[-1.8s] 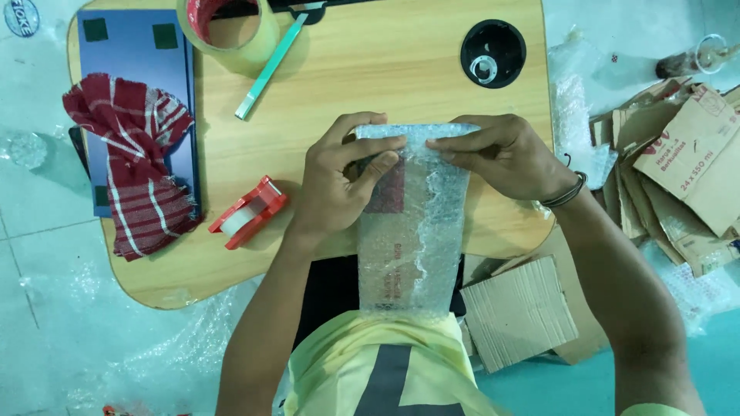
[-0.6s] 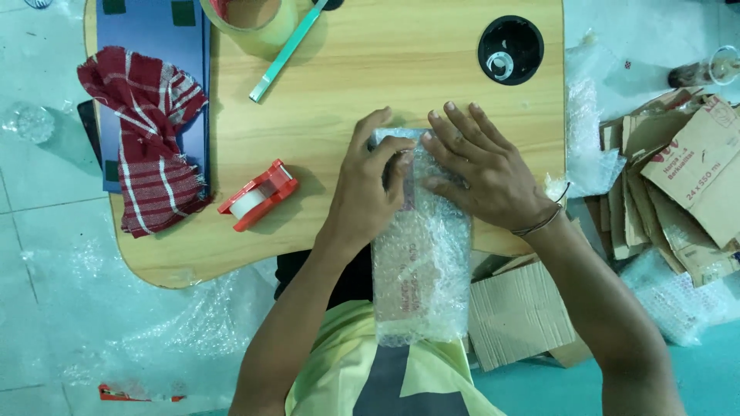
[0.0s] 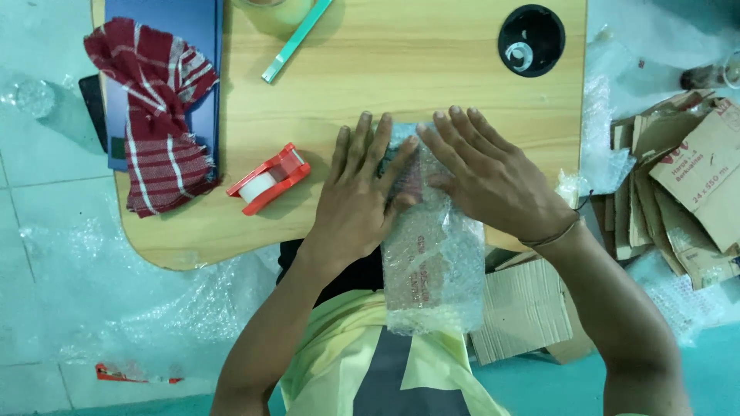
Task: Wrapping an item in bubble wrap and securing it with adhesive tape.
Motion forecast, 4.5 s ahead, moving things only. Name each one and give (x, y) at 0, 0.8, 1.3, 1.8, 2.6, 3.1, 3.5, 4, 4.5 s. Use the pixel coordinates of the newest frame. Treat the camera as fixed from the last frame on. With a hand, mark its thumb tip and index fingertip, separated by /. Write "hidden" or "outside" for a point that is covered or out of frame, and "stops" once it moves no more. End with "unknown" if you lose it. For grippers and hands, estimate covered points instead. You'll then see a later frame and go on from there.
red tape dispenser: (268, 179) (268, 179) (417, 164) (412, 174) (414, 184) (416, 184) (416, 182) (415, 179) (414, 192)
left hand: (420, 202)/(414, 136) (297, 218)/(243, 174) (405, 197)/(405, 137) (395, 202)/(397, 149) (384, 201)/(398, 156) (387, 199)/(400, 157) (381, 195)/(403, 162) (388, 192)/(403, 155) (389, 201)/(403, 166)
right hand: (426, 181)/(418, 127) (437, 175)/(416, 136) (454, 189)/(437, 154) (471, 185)/(451, 143) (456, 203)/(466, 205) (466, 197)/(475, 201) (462, 189)/(467, 195) (464, 186)/(464, 189) (506, 204)/(506, 209)

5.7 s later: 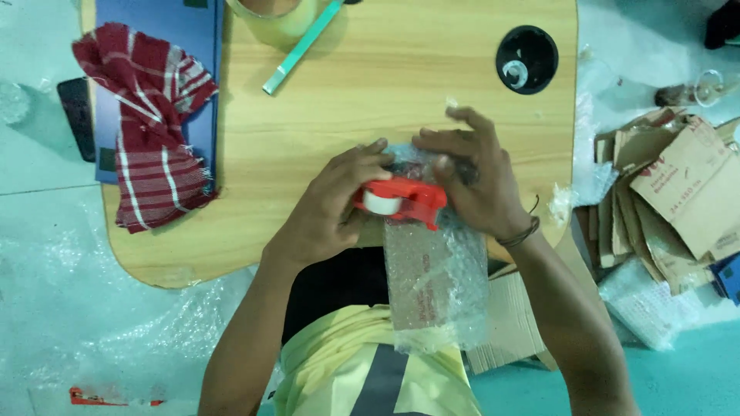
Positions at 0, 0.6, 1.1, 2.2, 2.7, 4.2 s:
red tape dispenser: (400, 200) (340, 119) (377, 80) (373, 73) stops
left hand: (380, 206)/(391, 172) (379, 158)/(328, 101) (346, 130)/(340, 113) (410, 159)/(413, 155) (395, 209)/(397, 169) (379, 191)/(396, 173)
right hand: (436, 160)/(449, 112) (409, 185)/(436, 137) (413, 186)/(438, 140) (405, 189)/(419, 150) (407, 183)/(413, 160) (411, 187)/(397, 156)

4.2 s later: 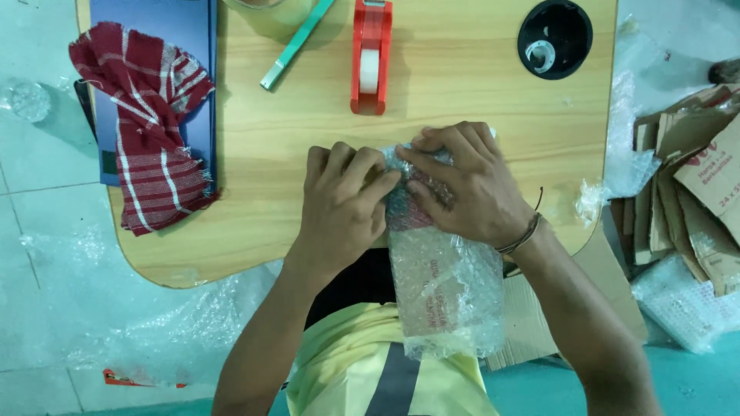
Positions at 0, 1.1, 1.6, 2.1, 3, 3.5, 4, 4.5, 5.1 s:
red tape dispenser: (371, 58) (371, 58) (426, 94) (425, 109) (428, 148) (426, 149) (424, 151) (421, 154) (419, 160)
left hand: (379, 192)/(396, 173) (438, 114)/(352, 63) (405, 131)/(419, 75) (385, 144)/(411, 88) (374, 156)/(422, 139) (382, 159)/(406, 136) (389, 162)/(404, 143) (392, 167)/(397, 146) (385, 167)/(397, 151)
right hand: (414, 187)/(399, 153) (435, 169)/(453, 149) (452, 112)/(459, 85) (484, 146)/(497, 143) (506, 168)/(498, 168) (497, 178)/(490, 176) (484, 184)/(483, 187) (474, 189)/(470, 181) (481, 193)/(473, 186)

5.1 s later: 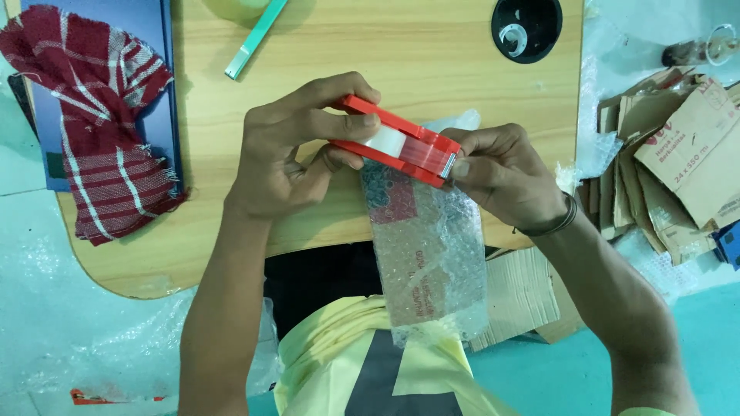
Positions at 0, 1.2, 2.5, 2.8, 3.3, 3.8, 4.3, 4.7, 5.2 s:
red tape dispenser: (395, 141) (323, 121) (280, 124) stops
left hand: (361, 151)/(372, 133) (303, 148)/(278, 104) (434, 126)/(434, 120) (470, 217)/(448, 130) (489, 228)/(467, 150) (473, 214)/(459, 148) (468, 213)/(463, 149) (478, 217)/(464, 153) (463, 172)/(466, 135)
right hand: (460, 173)/(451, 166) (507, 170)/(522, 149) (547, 123)/(578, 35) (471, 153)/(468, 122) (470, 149)/(466, 135) (460, 147)/(488, 136) (464, 152)/(457, 137) (468, 152)/(449, 140) (467, 146)/(456, 138)

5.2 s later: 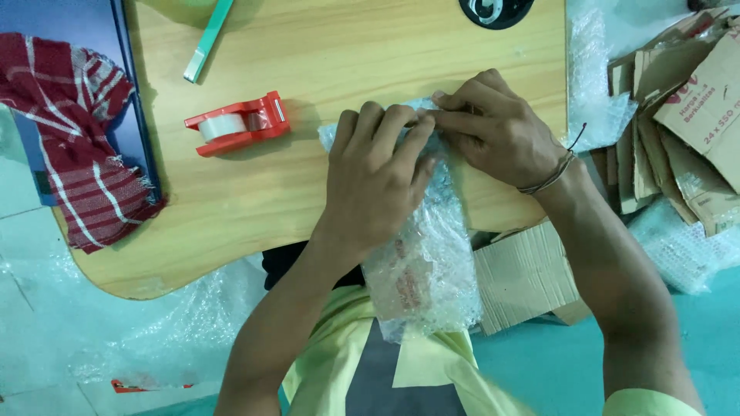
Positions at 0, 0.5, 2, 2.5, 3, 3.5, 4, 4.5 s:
bubble-wrapped cardboard package: (407, 220) (405, 218) (411, 213) (365, 186) (344, 175) (323, 235) (358, 225) (373, 205)
left hand: (432, 155)/(429, 116) (427, 149)/(423, 144) (376, 353)/(370, 293) (309, 287)/(312, 252) (290, 265)/(270, 219) (250, 276)/(248, 198) (289, 198)/(300, 225) (334, 163)/(319, 191)
right hand: (444, 126)/(429, 118) (455, 123)/(425, 100) (472, 226)/(411, 180) (432, 235)/(421, 160) (444, 191)/(455, 148) (305, 243)/(264, 195) (424, 199)/(417, 187) (409, 165)/(405, 174)

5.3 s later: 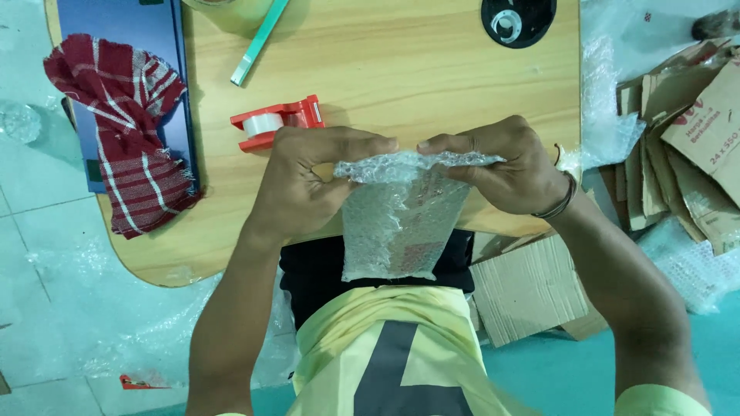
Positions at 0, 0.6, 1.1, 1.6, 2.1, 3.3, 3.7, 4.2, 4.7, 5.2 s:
bubble-wrapped cardboard package: (401, 213) (400, 218) (398, 223) (398, 226) (405, 239) (407, 242) (408, 241) (409, 242) (405, 239) (412, 193)
left hand: (368, 169)/(391, 147) (353, 181)/(391, 175) (348, 169)/(397, 164) (372, 173)/(392, 167) (383, 194)/(392, 161) (377, 214)/(367, 161) (282, 153)/(233, 78) (268, 142)/(244, 121) (272, 142)/(242, 109) (268, 141)/(244, 112)
right hand: (447, 162)/(429, 145) (448, 188)/(430, 178) (452, 181)/(430, 169) (451, 179)/(429, 170) (443, 172)/(426, 158) (399, 196)/(397, 152) (397, 194)/(395, 153) (400, 201)/(403, 153) (392, 174)/(397, 152) (395, 116)/(396, 91)

